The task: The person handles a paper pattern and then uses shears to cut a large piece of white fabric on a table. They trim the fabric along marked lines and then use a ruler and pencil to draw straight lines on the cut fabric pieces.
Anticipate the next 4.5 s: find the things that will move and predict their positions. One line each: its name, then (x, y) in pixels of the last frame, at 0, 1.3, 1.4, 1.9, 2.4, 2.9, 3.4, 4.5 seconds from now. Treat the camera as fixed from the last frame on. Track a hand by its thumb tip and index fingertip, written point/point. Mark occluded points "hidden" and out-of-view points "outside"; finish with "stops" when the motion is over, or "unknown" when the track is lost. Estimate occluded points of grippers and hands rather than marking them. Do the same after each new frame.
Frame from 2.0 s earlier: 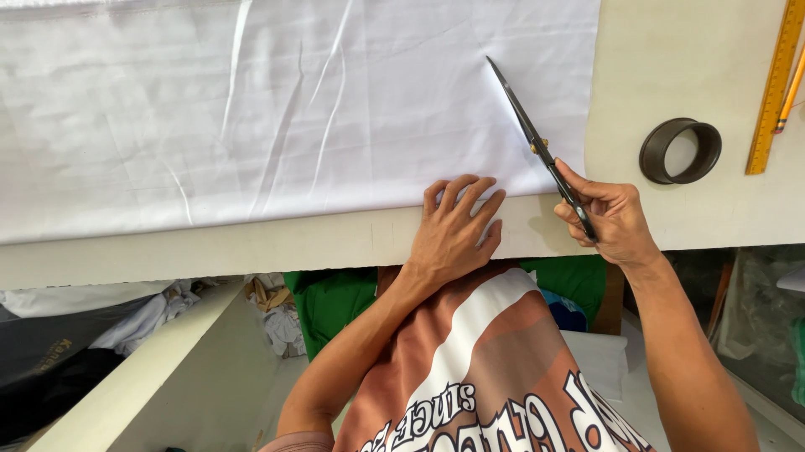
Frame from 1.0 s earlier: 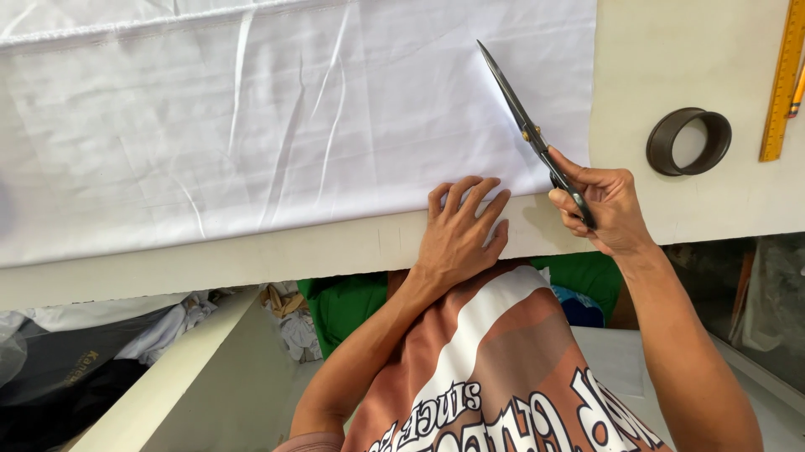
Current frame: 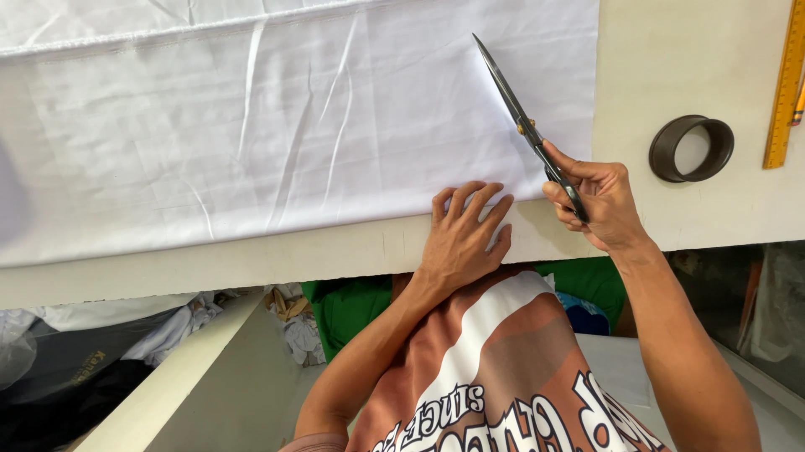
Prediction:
black tailor's shears: (530, 131) (527, 123) (525, 125) (640, 187) outside (697, 193) (605, 183) (558, 156)
dark metal ring weight: (691, 148) (691, 148) (691, 148) (691, 148) (702, 145) (422, 147) (351, 164) (354, 164)
left hand: (503, 225)/(510, 200) (505, 226)/(511, 201) (506, 226)/(511, 201) (544, 220)/(550, 189) (684, 163)/(724, 124) (448, 177)/(417, 113) (368, 195)/(330, 142) (488, 139)/(479, 128)
right hand: (544, 188)/(543, 150) (538, 184)/(539, 142) (539, 184)/(539, 142) (654, 254)/(658, 201) (780, 307)/(793, 283) (696, 256)/(704, 214) (623, 246)/(621, 198) (600, 207)/(582, 172)

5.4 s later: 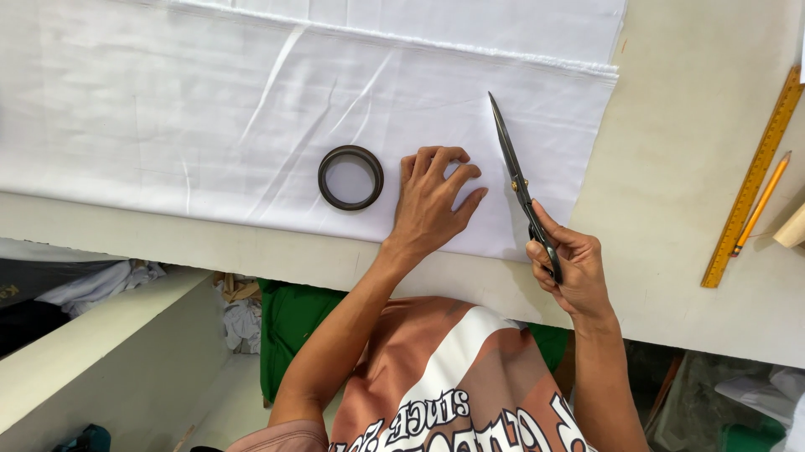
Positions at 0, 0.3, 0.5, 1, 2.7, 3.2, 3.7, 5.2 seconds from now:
black tailor's shears: (521, 188) (521, 187) (522, 186) (561, 176) hidden hidden (594, 81) (545, 94)
left hand: (481, 188)/(476, 176) (481, 188)/(477, 176) (481, 187)/(476, 176) (480, 186)/(473, 177) (479, 179)/(472, 172) (479, 179)/(472, 172) (477, 173)/(470, 165) (474, 172)/(465, 169)
right hand: (531, 245)/(533, 208) (531, 245)/(533, 206) (532, 244)/(535, 207) (604, 229)/(582, 189) unknown

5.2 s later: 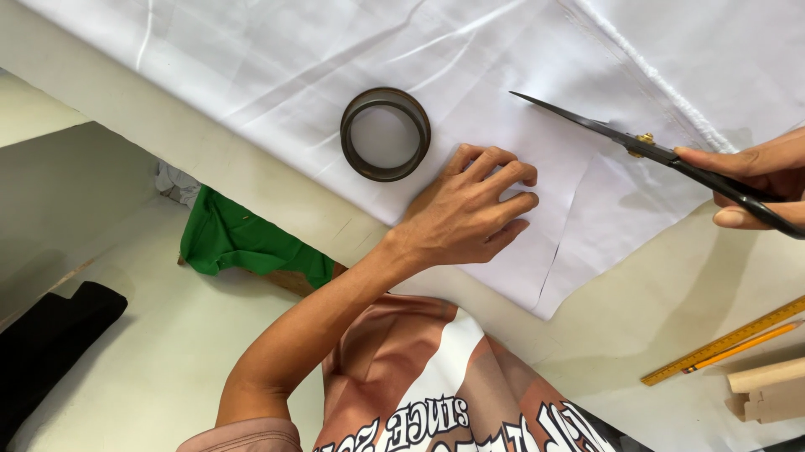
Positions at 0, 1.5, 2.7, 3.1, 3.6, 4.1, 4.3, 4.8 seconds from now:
black tailor's shears: (645, 148) (608, 140) (566, 129) (555, 127) (543, 117) (526, 103) (527, 104) (506, 96)
left hand: (525, 209)/(520, 205) (516, 206)/(510, 203) (508, 202)/(500, 208) (503, 198)/(499, 208) (490, 192)/(493, 208) (489, 193)/(495, 207) (491, 193)/(497, 204) (489, 192)/(489, 207)
right hand: (717, 223)/(679, 150) (669, 217)/(644, 145) (618, 212)/(596, 131) (606, 208)/(583, 128) (592, 198)/(574, 122) (571, 187)/(558, 112) (576, 185)/(558, 110) (552, 178)/(535, 101)

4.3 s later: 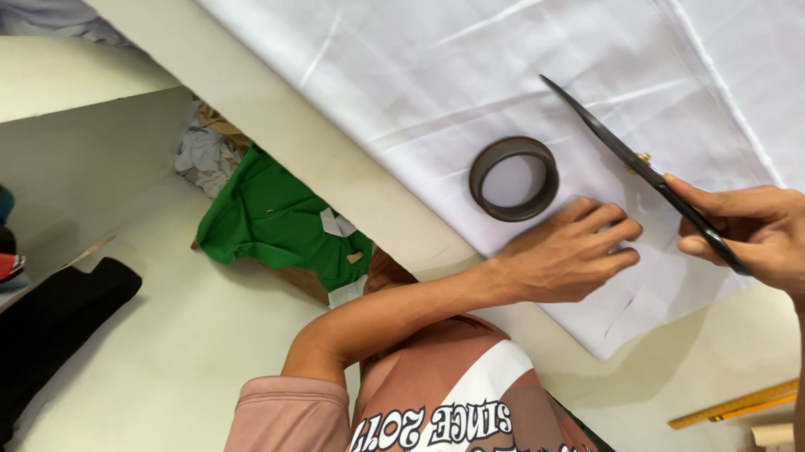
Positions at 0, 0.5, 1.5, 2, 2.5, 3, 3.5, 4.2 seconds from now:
black tailor's shears: (640, 166) (626, 156) (605, 141) (592, 130) (576, 114) (562, 97) (558, 95) (537, 73)
left hand: (609, 244)/(614, 256) (606, 243)/(606, 257) (599, 246)/(599, 259) (596, 253)/(599, 263) (596, 254)/(597, 265) (594, 257)/(597, 263) (598, 256)/(598, 265) (592, 258)/(594, 267)
right hand: (682, 246)/(671, 176) (662, 238)/(656, 167) (643, 228)/(636, 150) (631, 215)/(625, 141) (613, 204)/(608, 123) (607, 187)/(596, 107) (595, 187)/(591, 105) (574, 166)/(568, 86)

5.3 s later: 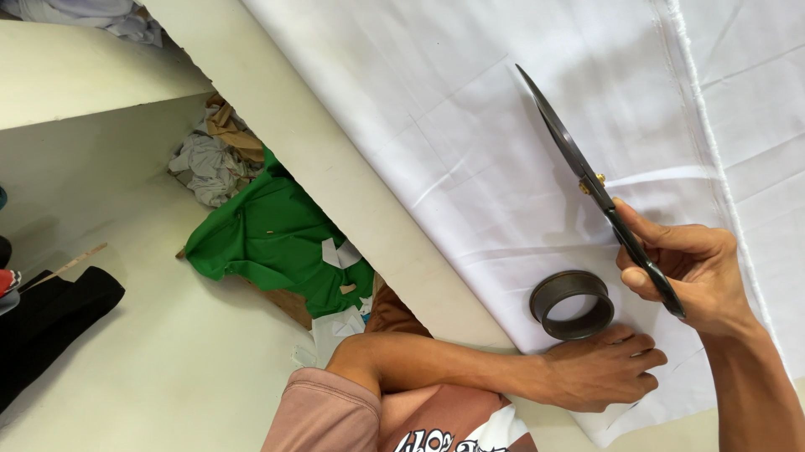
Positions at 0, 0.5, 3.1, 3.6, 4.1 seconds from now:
black tailor's shears: (594, 186) (587, 180) hidden outside outside
left hand: (621, 369)/(617, 380) (618, 366)/(616, 377) (336, 303)/(350, 297) (296, 269)/(303, 270) (315, 282)/(320, 279)

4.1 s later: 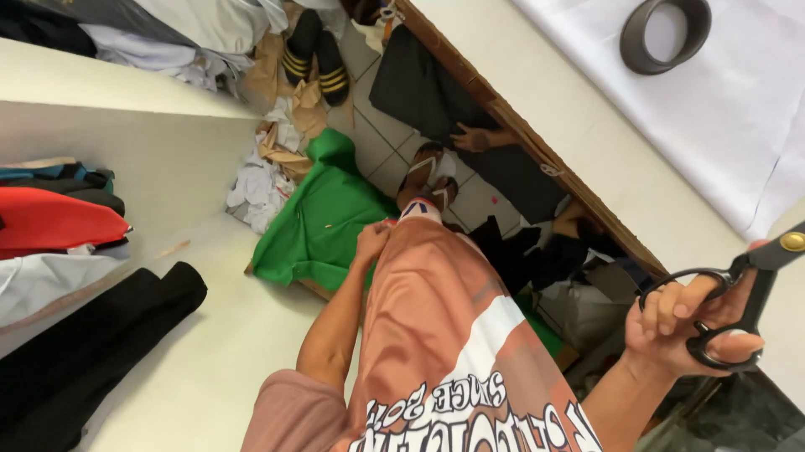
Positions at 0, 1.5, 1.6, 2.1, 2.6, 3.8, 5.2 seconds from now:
black tailor's shears: (782, 249) (428, 89) (418, 90) (385, 52) (376, 50) (392, 12) (393, 10)
left hand: (390, 228)/(393, 231) outside outside outside outside outside outside
right hand: (750, 336)/(757, 250) (395, 147)/(433, 107) (394, 141)/(425, 112) (340, 90)/(384, 68) (324, 68)/(367, 76) (337, 25)/(383, 34) (334, 40)/(380, 24)

